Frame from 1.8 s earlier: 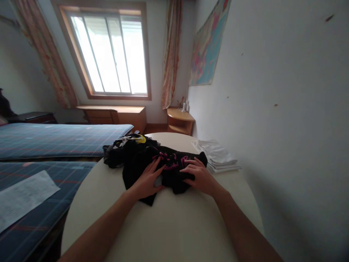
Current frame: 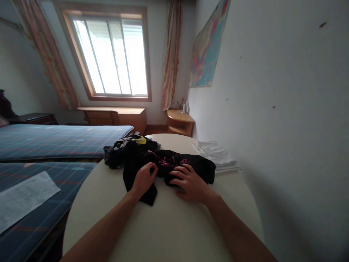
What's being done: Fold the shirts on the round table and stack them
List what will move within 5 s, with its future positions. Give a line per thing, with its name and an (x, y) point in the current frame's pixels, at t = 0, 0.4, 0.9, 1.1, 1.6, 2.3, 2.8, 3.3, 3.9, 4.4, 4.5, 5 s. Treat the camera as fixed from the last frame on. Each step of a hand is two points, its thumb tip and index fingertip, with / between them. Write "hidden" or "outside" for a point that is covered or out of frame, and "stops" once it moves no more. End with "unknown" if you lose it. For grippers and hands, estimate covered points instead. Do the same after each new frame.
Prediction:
black T-shirt with pink lettering: (168, 165) (169, 165) (170, 162) (170, 162) (168, 163) (168, 170) (167, 168) (163, 196) (169, 209) (170, 213) (170, 213) (169, 221)
left hand: (157, 168)/(156, 170) (160, 174)/(162, 167) (150, 166)/(154, 163) (145, 159)/(146, 156) (136, 155)/(136, 152) (147, 165)/(150, 156) (140, 157)/(143, 157) (144, 159)/(143, 154) (154, 169)/(153, 178) (154, 176)/(152, 171) (152, 168)/(150, 167) (151, 169)/(147, 170)
right hand: (178, 189)/(171, 183) (185, 171)/(182, 169) (211, 159)/(207, 157) (202, 161)/(197, 158) (192, 168)/(188, 165) (190, 176)/(185, 169) (189, 170)/(186, 169) outside outside/(204, 255) (194, 208)/(188, 204) (195, 211)/(192, 214) (185, 190)/(180, 188)

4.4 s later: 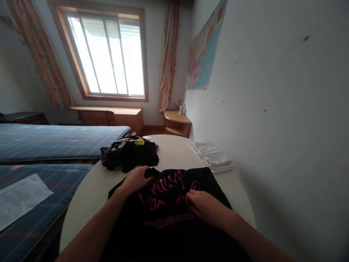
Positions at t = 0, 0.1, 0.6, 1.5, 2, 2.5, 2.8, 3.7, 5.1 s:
black T-shirt with pink lettering: (169, 213) (169, 213) (169, 220) (172, 208) (172, 209) (171, 203) (171, 202) (171, 191) (168, 198)
left hand: (152, 176)/(151, 171) (151, 169)/(148, 168) (149, 170)/(146, 171) (143, 163)/(143, 160) (151, 178)/(152, 173) (146, 165)/(145, 157) (142, 169)/(144, 164) (123, 134)/(122, 134) (133, 169)/(133, 165)
right hand: (192, 207)/(186, 204) (193, 210)/(190, 213) (184, 190)/(179, 188) (216, 155)/(216, 165) (189, 167)/(191, 160) (201, 146)/(200, 146) (204, 144)/(204, 145) (208, 138)/(206, 142) (183, 170)/(180, 167)

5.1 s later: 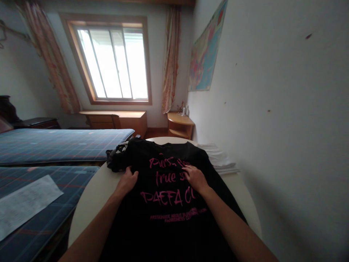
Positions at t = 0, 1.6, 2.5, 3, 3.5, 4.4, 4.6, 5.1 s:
left hand: (136, 171)/(136, 167) (136, 160)/(128, 157) (135, 156)/(126, 156) (127, 158)/(120, 155) (161, 168)/(161, 164) (176, 179)/(175, 167) (178, 181)/(179, 168) (178, 180)/(178, 168)
right hand: (185, 172)/(182, 169) outside unknown

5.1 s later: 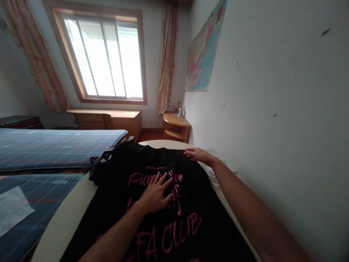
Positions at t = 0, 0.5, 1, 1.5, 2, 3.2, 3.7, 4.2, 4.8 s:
black T-shirt with pink lettering: (158, 218) (158, 219) (157, 222) (155, 220) (155, 220) (160, 209) (160, 212) (155, 214) (147, 215)
left hand: (174, 195)/(174, 178) (173, 194)/(172, 177) (173, 191)/(172, 177) outside outside/(229, 249) (172, 170)/(173, 158) (184, 164)/(183, 156) (179, 170)/(180, 160) (165, 167)/(168, 157)
right hand: (186, 152)/(183, 151) (205, 179)/(196, 174) (206, 182)/(205, 182) (217, 194)/(219, 196) (212, 190)/(213, 187) (210, 184)/(208, 181) (202, 186)/(193, 177) (199, 205)/(196, 197) (177, 240)/(173, 215)

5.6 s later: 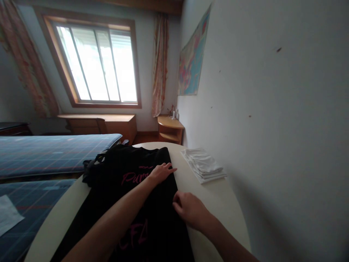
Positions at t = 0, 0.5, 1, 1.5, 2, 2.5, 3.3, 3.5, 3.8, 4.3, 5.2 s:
black T-shirt with pink lettering: (143, 213) (149, 214) (163, 214) (155, 214) (157, 209) (157, 202) (153, 198) (153, 199) (149, 198) stops
left hand: (168, 171)/(177, 169) (172, 168)/(174, 169) (188, 170)/(188, 166) (173, 180)/(172, 171) (157, 185)/(158, 175) (157, 188)/(159, 177) (113, 162)/(109, 157) (108, 162)/(107, 161) (115, 151)/(115, 148) (126, 155)/(121, 146) (132, 182)/(139, 170)
right hand: (176, 206)/(173, 206) (181, 203)/(183, 205) (200, 202)/(203, 202) outside (163, 173)/(161, 172) (155, 160)/(156, 159) (150, 161)/(151, 159) (151, 160)/(151, 159) (145, 157)/(142, 152) (135, 148)/(132, 146) (155, 144)/(151, 154)

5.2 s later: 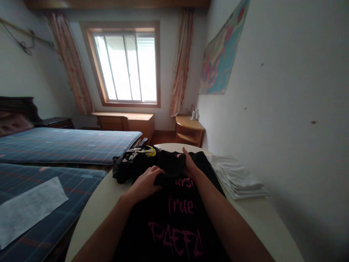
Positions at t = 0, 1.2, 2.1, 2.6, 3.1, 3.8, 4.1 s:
black T-shirt with pink lettering: (176, 210) (170, 204) (175, 206) (175, 209) (173, 209) (197, 215) (197, 214)
left hand: (158, 186)/(165, 175) (144, 179)/(150, 170) (148, 178)/(150, 172) (150, 179)/(149, 175) (155, 183)/(155, 177) (188, 206)/(193, 193) (194, 217)/(195, 198)
right hand: (181, 148)/(177, 158) (162, 144)/(161, 141) (163, 167)/(165, 161) (160, 156)/(163, 159) (157, 161)/(158, 152) unknown

